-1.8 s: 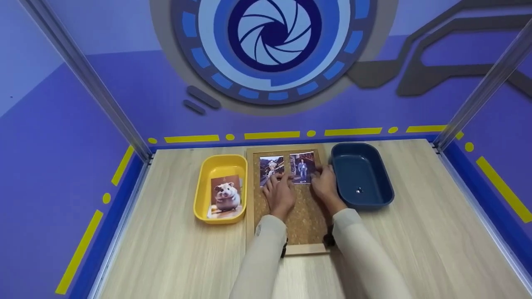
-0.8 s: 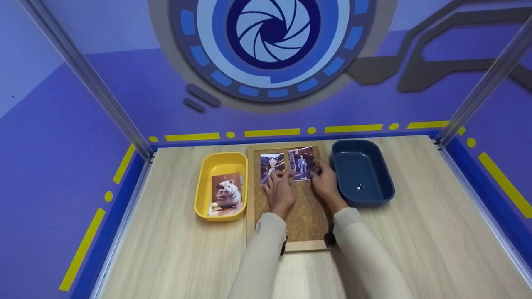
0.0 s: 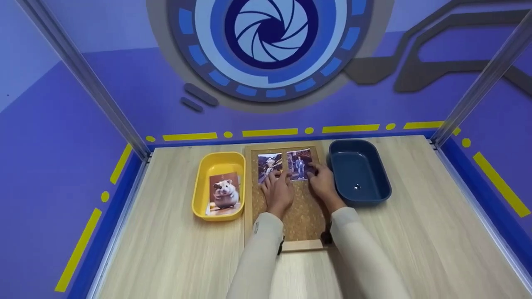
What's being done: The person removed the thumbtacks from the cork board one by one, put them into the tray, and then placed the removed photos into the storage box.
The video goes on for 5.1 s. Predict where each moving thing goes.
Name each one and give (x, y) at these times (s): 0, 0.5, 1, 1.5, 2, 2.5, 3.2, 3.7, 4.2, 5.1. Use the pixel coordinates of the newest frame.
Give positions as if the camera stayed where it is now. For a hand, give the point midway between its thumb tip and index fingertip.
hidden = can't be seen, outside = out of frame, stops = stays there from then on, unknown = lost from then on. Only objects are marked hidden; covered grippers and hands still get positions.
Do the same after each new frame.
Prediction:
left hand: (292, 179) (293, 179) (294, 182) (291, 176) (273, 187) (240, 199) (218, 201) (210, 203) stops

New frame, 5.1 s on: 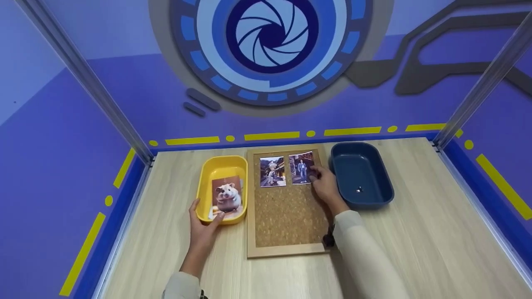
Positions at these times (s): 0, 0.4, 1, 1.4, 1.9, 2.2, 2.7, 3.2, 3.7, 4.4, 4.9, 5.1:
photo of a person in a blue outfit: (302, 168) (302, 168) (302, 169) (302, 169) (302, 169) (303, 170) (302, 171) (300, 173) (298, 175) (297, 172) (289, 171) (285, 171)
right hand: (314, 175) (314, 175) (314, 175) (314, 176) (313, 177) (313, 178) (313, 177) (313, 178) (313, 180) (310, 180) (302, 180) (298, 179)

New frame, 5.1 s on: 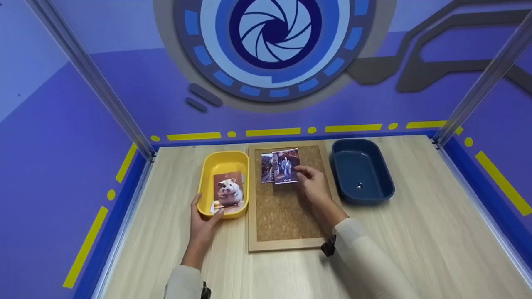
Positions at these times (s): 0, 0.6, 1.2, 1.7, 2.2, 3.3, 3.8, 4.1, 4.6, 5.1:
photo of a person in a blue outfit: (287, 166) (278, 167) (269, 169) (263, 169) (257, 170) (246, 175) (245, 174) (244, 175) (240, 176) (237, 177)
right hand: (299, 175) (291, 175) (283, 177) (278, 178) (272, 178) (260, 182) (256, 182) (255, 182) (251, 183) (247, 184)

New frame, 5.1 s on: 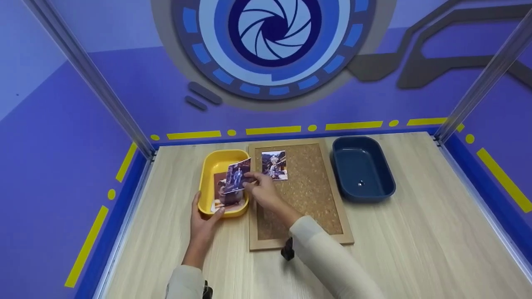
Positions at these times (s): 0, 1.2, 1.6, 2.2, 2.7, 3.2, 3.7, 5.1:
photo of a person in a blue outfit: (238, 176) (231, 192) stops
right hand: (248, 183) (242, 188) (246, 186) (273, 186) (288, 187) (294, 188) (301, 184) (304, 186)

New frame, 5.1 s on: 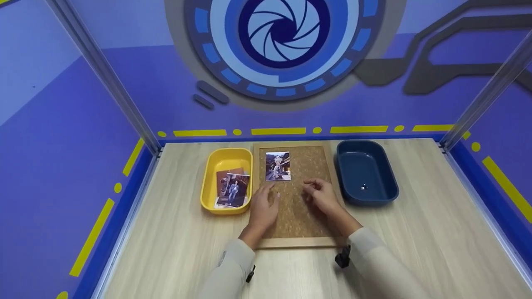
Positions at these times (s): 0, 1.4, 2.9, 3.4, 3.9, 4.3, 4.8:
left hand: (279, 191) (275, 178) stops
right hand: (307, 187) (300, 186) (293, 179) (290, 176) (288, 173) (285, 172) (283, 170)

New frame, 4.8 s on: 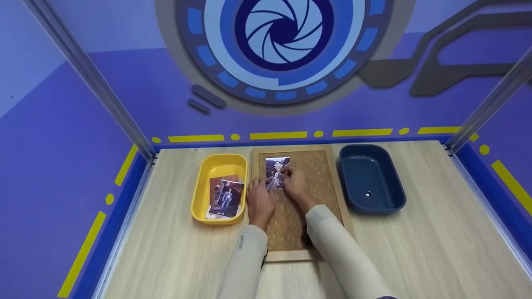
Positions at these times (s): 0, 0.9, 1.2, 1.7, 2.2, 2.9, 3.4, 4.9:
right hand: (284, 176) (284, 171) (283, 171) (283, 170) (283, 170) (282, 167) stops

